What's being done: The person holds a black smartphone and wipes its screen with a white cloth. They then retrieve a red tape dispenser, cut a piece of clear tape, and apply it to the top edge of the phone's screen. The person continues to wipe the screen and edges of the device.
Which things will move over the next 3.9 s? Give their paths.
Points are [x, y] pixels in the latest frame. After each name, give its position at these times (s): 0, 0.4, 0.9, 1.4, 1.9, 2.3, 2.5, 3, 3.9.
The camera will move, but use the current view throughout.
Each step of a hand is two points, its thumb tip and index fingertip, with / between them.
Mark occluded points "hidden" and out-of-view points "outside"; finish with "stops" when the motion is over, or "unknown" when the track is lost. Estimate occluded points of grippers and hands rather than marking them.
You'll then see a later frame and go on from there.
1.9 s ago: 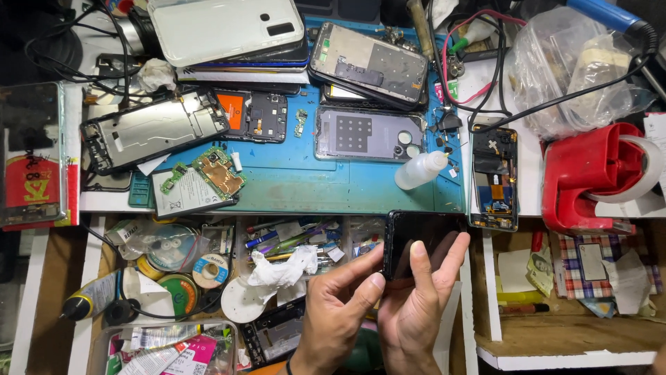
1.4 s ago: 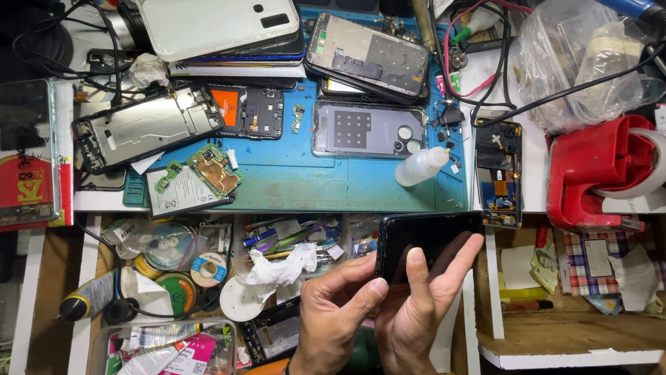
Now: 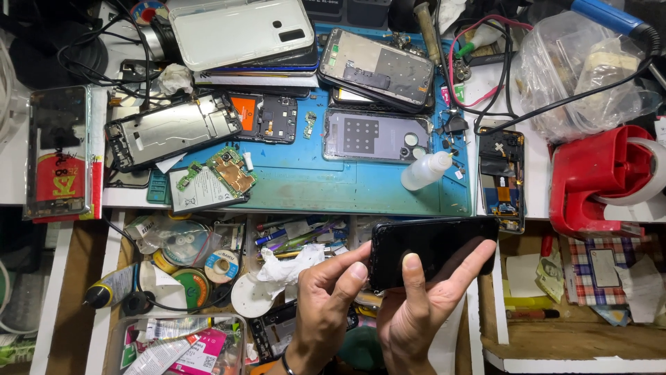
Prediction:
black smartphone: [433, 252] [421, 251] [403, 252] [394, 257] [399, 259] [385, 264] [366, 271] [386, 262] [376, 264]
left hand: [362, 268]/[372, 244] [366, 267]/[350, 219] [354, 255]/[358, 241] [310, 224]/[330, 229] [332, 278]/[344, 272] [328, 277]/[314, 285] [328, 245]/[295, 291] [298, 374]/[314, 303] [299, 354]/[320, 286]
right hand: [410, 260]/[489, 242] [398, 261]/[473, 233] [388, 265]/[450, 224] [389, 275]/[438, 218] [382, 286]/[458, 225] [359, 295]/[442, 229] [346, 305]/[421, 229] [373, 292]/[441, 220] [356, 294]/[427, 221]

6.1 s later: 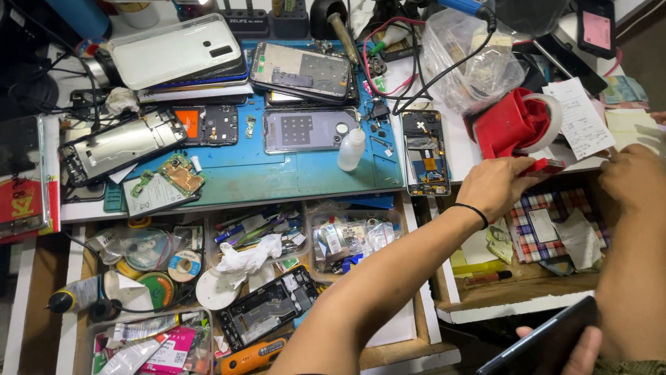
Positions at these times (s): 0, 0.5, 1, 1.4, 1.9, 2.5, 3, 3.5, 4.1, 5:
black smartphone: hidden hidden [411, 271] [389, 257] [399, 251] [394, 245] [386, 243] [385, 237] [396, 241] [401, 244]
red tape dispenser: [517, 130] [365, 214] [227, 160] [236, 162] stops
left hand: [540, 181]/[536, 167] [353, 316]/[366, 293] [248, 226]/[248, 204] [246, 215]/[249, 203] [239, 196]/[245, 195] [231, 232]/[252, 231] [251, 218]/[243, 201] [253, 219]/[248, 194] [319, 318]/[289, 255] [339, 324]/[303, 271]

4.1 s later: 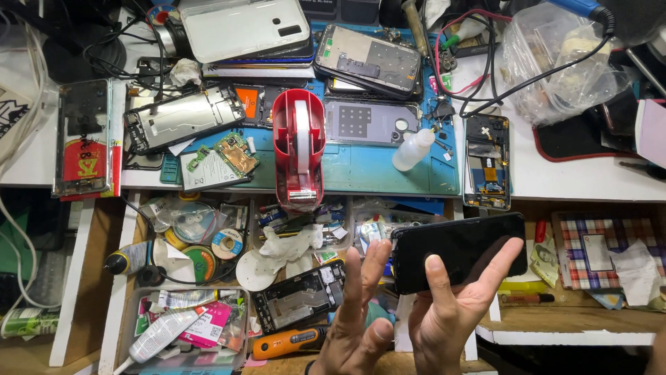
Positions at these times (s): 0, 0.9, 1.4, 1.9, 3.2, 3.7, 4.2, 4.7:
black smartphone: [458, 252] [465, 257] [460, 257] [455, 258] [445, 275] [445, 269] [461, 262] [464, 258]
piece of clear tape: [389, 246] [390, 246] [385, 246] [375, 253] hidden hidden [379, 260] [381, 255]
left hand: [382, 325]/[353, 254] [400, 333]/[371, 274] [345, 286]/[289, 233] [359, 267]/[328, 185] [380, 266]/[335, 170] [376, 254]/[336, 171] [369, 264]/[377, 261] [374, 258]/[370, 268]
right hand: [432, 257]/[517, 240] [430, 263]/[530, 251] [428, 265]/[523, 245] [418, 267]/[521, 247] [395, 285]/[509, 278] [400, 280]/[507, 263] [424, 270]/[528, 252] [422, 264]/[527, 257]

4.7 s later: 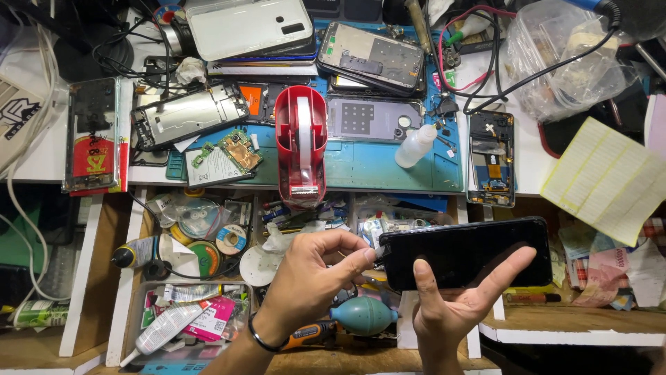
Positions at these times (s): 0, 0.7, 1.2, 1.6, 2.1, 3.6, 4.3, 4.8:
black smartphone: [465, 254] [458, 256] [459, 258] [461, 261] [462, 259] [434, 272] [422, 267] [441, 261]
piece of clear tape: [381, 251] [381, 256] [380, 254] [381, 254] [383, 253] [376, 282] [369, 267] hidden
left hand: [374, 254]/[370, 264] [380, 257]/[369, 261] [380, 256]/[367, 262] [383, 255]/[366, 262] [383, 256]/[369, 264] [370, 283]/[370, 288] [358, 254]/[362, 243] [373, 258]/[362, 222]
right hand: [422, 260]/[529, 253] [418, 265]/[523, 251] [416, 265]/[526, 257] [415, 267]/[525, 260] [419, 267]/[529, 257] [421, 287]/[491, 238] [407, 280]/[472, 234] [404, 269]/[503, 253]

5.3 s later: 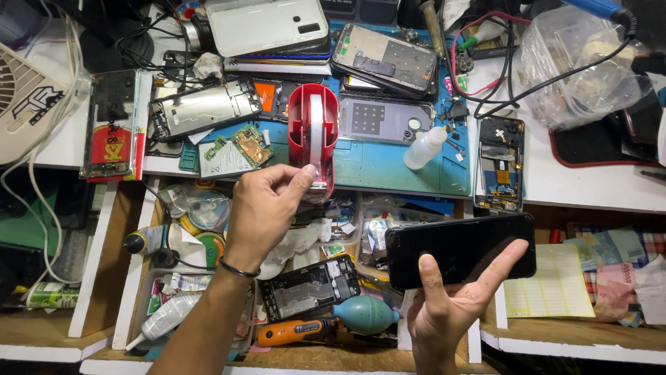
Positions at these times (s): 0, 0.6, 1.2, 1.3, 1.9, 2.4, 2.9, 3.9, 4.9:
black smartphone: [460, 251] [470, 256] [468, 253] [466, 253] [471, 258] [466, 258] [466, 254] [483, 250] [465, 246]
left hand: [313, 170]/[312, 188] [312, 172]/[314, 175] [312, 196]/[317, 201] [305, 198]/[316, 201] [309, 194]/[301, 185] [320, 191]/[318, 179] [319, 195]/[317, 180] [404, 343]/[367, 270] [416, 347]/[394, 296]
right hand: [425, 255]/[522, 244] [436, 262]/[530, 251] [436, 258]/[528, 244] [438, 258]/[527, 241] [432, 264]/[539, 254] [433, 267]/[532, 245] [433, 263]/[533, 241] [448, 245]/[545, 257] [442, 246]/[525, 239]

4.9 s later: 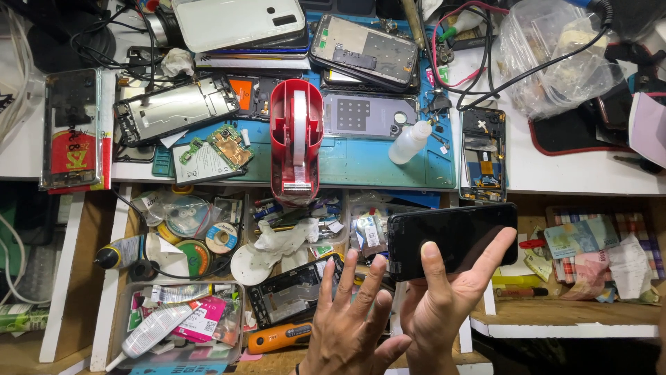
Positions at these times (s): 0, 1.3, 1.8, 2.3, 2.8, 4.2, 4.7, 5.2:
black smartphone: [453, 242] [484, 250] [482, 248] [487, 254] [486, 255] [468, 259] [368, 294] [377, 269]
piece of clear tape: [394, 267] [403, 270] [402, 266] [404, 267] [402, 266] [401, 290] hidden hidden
left hand: [408, 347]/[385, 298] [400, 270]/[398, 283] [388, 265]/[389, 276] [403, 268]/[398, 276] [406, 267]/[396, 276] [393, 290]/[392, 299] [368, 370]/[350, 331] [318, 295]/[327, 236]
right hand: [430, 243]/[510, 231] [443, 250]/[550, 253] [444, 246]/[548, 250] [442, 250]/[557, 262] [441, 251]/[554, 263] [440, 268]/[532, 246] [380, 310]/[402, 232] [363, 307]/[397, 222]

